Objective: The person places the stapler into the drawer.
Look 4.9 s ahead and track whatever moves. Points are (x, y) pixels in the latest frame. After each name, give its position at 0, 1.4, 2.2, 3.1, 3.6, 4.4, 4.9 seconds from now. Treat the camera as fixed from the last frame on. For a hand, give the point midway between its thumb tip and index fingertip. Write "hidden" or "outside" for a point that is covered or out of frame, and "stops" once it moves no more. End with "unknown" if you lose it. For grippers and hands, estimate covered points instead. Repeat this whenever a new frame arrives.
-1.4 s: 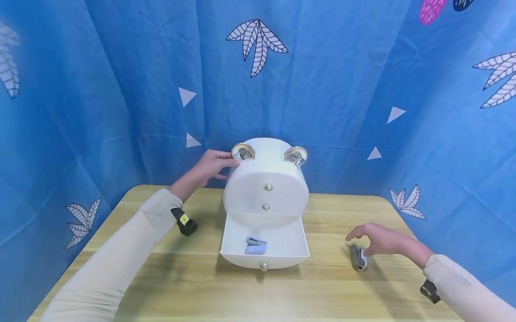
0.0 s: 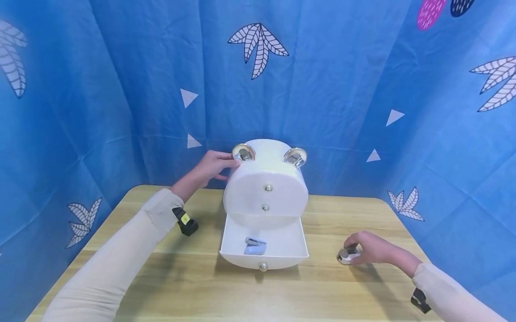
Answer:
grey stapler: (349, 256) (300, 231) (294, 234) (273, 245) stops
right hand: (345, 259) (298, 235) (294, 239) (289, 237) (288, 235) (267, 279) (262, 286)

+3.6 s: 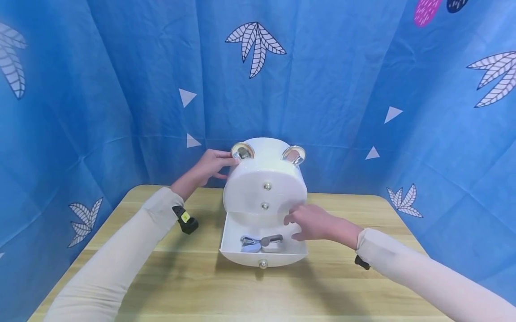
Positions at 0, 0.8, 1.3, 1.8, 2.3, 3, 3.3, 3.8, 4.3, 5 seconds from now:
grey stapler: (272, 243) (272, 243) (272, 243) (272, 243) (272, 240) (270, 224) (271, 223) (270, 219) hidden hidden
white drawer with round knob: (264, 245) (264, 245) (264, 245) (264, 246) (264, 243) (261, 231) (263, 229) (262, 227) (262, 222) (262, 219)
right hand: (287, 233) (267, 276) (262, 282) (255, 275) (255, 270) (253, 250) (255, 249) (255, 243) (255, 236) (255, 230)

